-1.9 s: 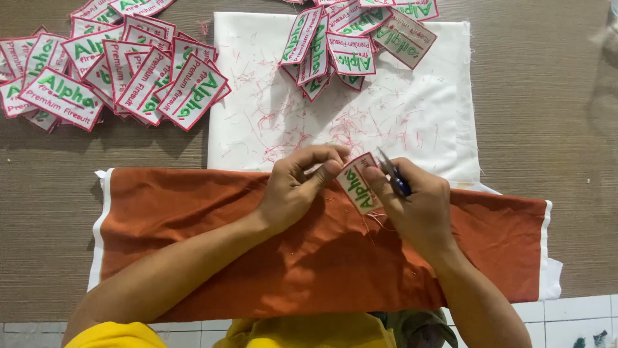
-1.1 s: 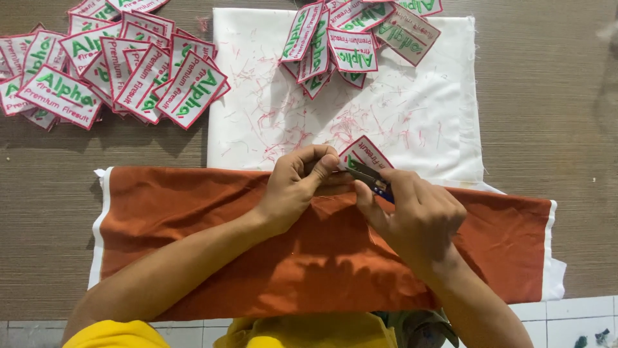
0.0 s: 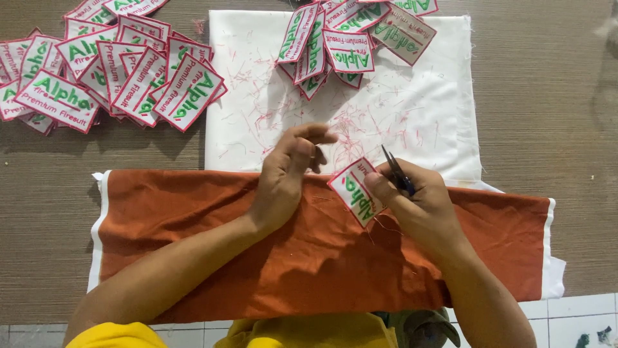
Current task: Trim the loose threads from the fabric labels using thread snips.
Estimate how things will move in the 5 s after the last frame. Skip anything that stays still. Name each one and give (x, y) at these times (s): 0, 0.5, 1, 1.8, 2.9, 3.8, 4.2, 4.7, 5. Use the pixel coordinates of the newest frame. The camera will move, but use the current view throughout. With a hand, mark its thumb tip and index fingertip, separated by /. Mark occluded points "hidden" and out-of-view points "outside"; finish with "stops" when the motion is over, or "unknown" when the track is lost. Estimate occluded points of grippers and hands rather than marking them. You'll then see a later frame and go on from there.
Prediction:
red-bordered Alpha fabric label: (358, 191) (353, 191) (366, 162) (359, 172) (360, 167) (361, 186) (353, 197) (358, 183) (351, 173)
dark thread snips: (398, 172) (393, 177) (370, 178) (390, 172) (371, 173) (392, 170) (389, 179) (388, 172) (369, 180)
left hand: (306, 141)/(327, 133) (331, 150)/(337, 155) (325, 153)/(332, 159) (330, 157)/(338, 165) (338, 166)/(345, 153) (339, 176)/(349, 165) (344, 163)/(346, 156) (336, 159)/(342, 168) (337, 156)/(339, 166)
right hand: (372, 178)/(369, 188) (364, 185)/(365, 189) (357, 179)/(378, 170) (355, 172)/(381, 150) (360, 181)/(377, 172) (376, 172)/(387, 170) (362, 181)/(362, 184) (365, 166)/(380, 168) (357, 184)/(388, 177)

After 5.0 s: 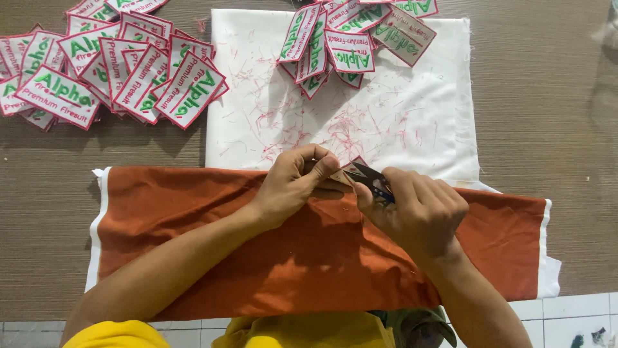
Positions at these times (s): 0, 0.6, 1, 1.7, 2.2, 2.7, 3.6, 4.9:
red-bordered Alpha fabric label: (353, 174) (351, 169) (374, 160) (366, 162) (366, 168) (340, 179) (345, 185) (343, 187)
dark thread snips: (371, 181) (373, 178) (369, 168) (414, 151) (429, 144) (419, 151) (399, 165) (391, 175)
left hand: (339, 157)/(341, 167) (331, 152)/(334, 162) (338, 154)/(343, 165) (320, 145)/(323, 184) (318, 149)/(334, 135) (337, 172)/(339, 159) (349, 167)/(352, 158) (335, 155)/(345, 150)
right hand: (359, 185)/(390, 178) (359, 180)/(392, 181) (357, 170)/(380, 172) (378, 152)/(397, 152) (385, 149)/(395, 140) (419, 150)/(403, 150) (375, 158)/(370, 161) (364, 176)/(372, 175)

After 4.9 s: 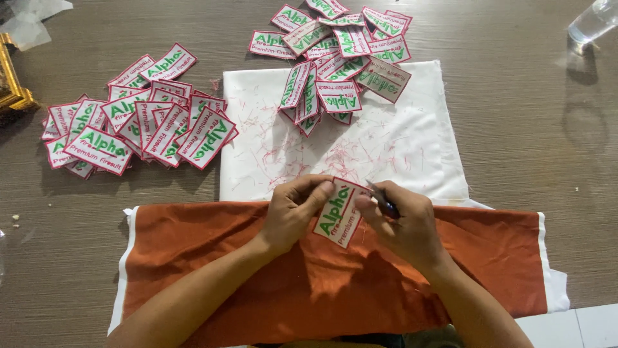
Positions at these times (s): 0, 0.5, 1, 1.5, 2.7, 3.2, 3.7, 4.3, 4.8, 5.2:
red-bordered Alpha fabric label: (341, 213) (384, 171) (347, 166) (325, 163) (323, 174) (327, 175) (329, 180) (335, 182) (332, 190) (335, 196)
dark thread snips: (382, 199) (432, 166) (389, 164) (385, 163) (354, 174) (364, 180) (372, 175) (359, 176) (355, 181) (346, 181)
left hand: (331, 185)/(340, 180) (306, 172)/(345, 196) (326, 169)/(335, 153) (327, 178)/(316, 158) (333, 180)/(332, 185) (334, 182)/(337, 188) (337, 184)/(337, 184) (331, 187)/(334, 178) stops
right hand: (359, 201)/(366, 200) (417, 158)/(409, 174) (372, 162)/(369, 164) (376, 157)/(365, 153) (346, 181)/(355, 161) (351, 185)/(362, 169) (356, 179)/(366, 166) (347, 181)/(366, 164) (344, 186)/(363, 173) (339, 186)/(352, 174)

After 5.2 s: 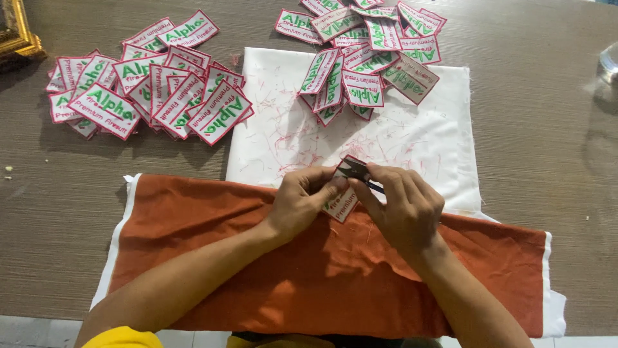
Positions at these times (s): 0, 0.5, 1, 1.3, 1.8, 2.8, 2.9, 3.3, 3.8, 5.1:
red-bordered Alpha fabric label: (346, 189) (346, 188) (348, 186) (345, 185) (344, 186) (348, 185) (348, 185) (364, 205) (352, 185) (358, 195)
dark thread snips: (361, 174) (376, 181) (373, 182) (371, 182) (369, 181) (382, 185) (391, 178) (397, 194) (369, 177) (402, 188)
left hand: (344, 181)/(349, 173) (347, 181)/(341, 151) (345, 183)/(329, 152) (341, 183)/(328, 153) (342, 183)/(326, 153) (342, 181)/(322, 159) (343, 180)/(324, 158) (346, 183)/(348, 170) (336, 176)/(320, 136) (341, 182)/(327, 144)
right hand: (352, 178)/(368, 168) (361, 185)/(384, 169) (362, 183)/(383, 173) (360, 187)/(380, 173) (357, 183)/(379, 172) (361, 185)/(376, 178) (376, 181)/(389, 170) (374, 176)/(371, 188) (359, 182)/(379, 174) (378, 175)/(383, 177)

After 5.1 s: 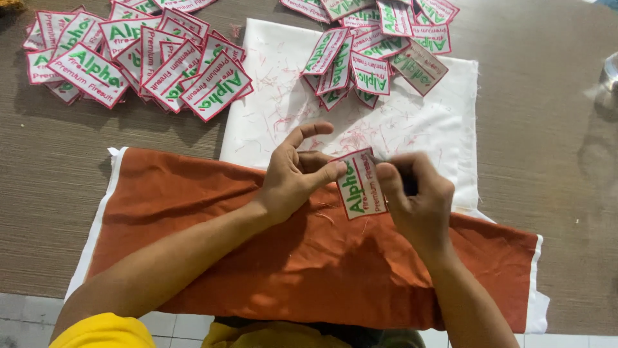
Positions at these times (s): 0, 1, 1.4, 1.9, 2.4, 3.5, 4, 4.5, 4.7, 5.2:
red-bordered Alpha fabric label: (360, 184) (356, 155) stops
dark thread snips: (406, 179) (380, 172) (379, 173) (383, 175) (384, 175) (382, 183) (384, 178) (384, 179) (384, 183) (382, 185)
left hand: (344, 169)/(332, 129) (349, 172)/(350, 162) (347, 173)/(351, 164) (345, 172)/(349, 163) (347, 172)/(350, 161) (346, 174)/(351, 167) (344, 170)/(349, 160) (343, 171)/(350, 164) stops
right hand: (382, 164)/(386, 167) (365, 173)/(391, 167) (365, 173)/(390, 169) (367, 176)/(387, 170) (368, 177)/(388, 171) (367, 178)/(384, 179) (368, 178)/(390, 173) (368, 180)/(386, 174) (370, 180)/(382, 179) (365, 179)/(378, 180)

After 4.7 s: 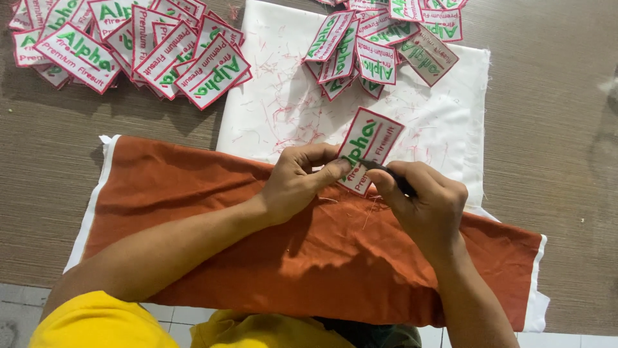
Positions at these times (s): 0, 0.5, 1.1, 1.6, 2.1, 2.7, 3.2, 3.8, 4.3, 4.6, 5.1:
red-bordered Alpha fabric label: (367, 150) (365, 146) (351, 140) (354, 146) (353, 146) (356, 143) (357, 143) (372, 158) (311, 110) (209, 42) hidden
dark thread snips: (389, 175) (386, 176) (382, 170) (382, 176) (392, 174) (383, 175) (412, 175) (459, 144) (437, 144) (439, 140) (428, 148)
left hand: (348, 163)/(355, 157) (343, 161)/(352, 156) (350, 161)/(354, 158) (354, 165)/(356, 168) (350, 159)/(356, 164) (350, 160)/(349, 169) (349, 163)/(349, 170) (357, 175)/(359, 179) (291, 104)/(302, 102) (203, 51)/(194, 56) (303, 77)/(285, 37)
right hand: (374, 171)/(386, 170) (369, 170)/(383, 171) (367, 171)/(390, 168) (364, 175)/(385, 171) (374, 172)/(392, 170) (366, 178)/(386, 176) (384, 157)/(385, 168) (430, 135)/(426, 136) (424, 129)/(403, 142) (423, 130)/(404, 141) (413, 140)/(399, 147)

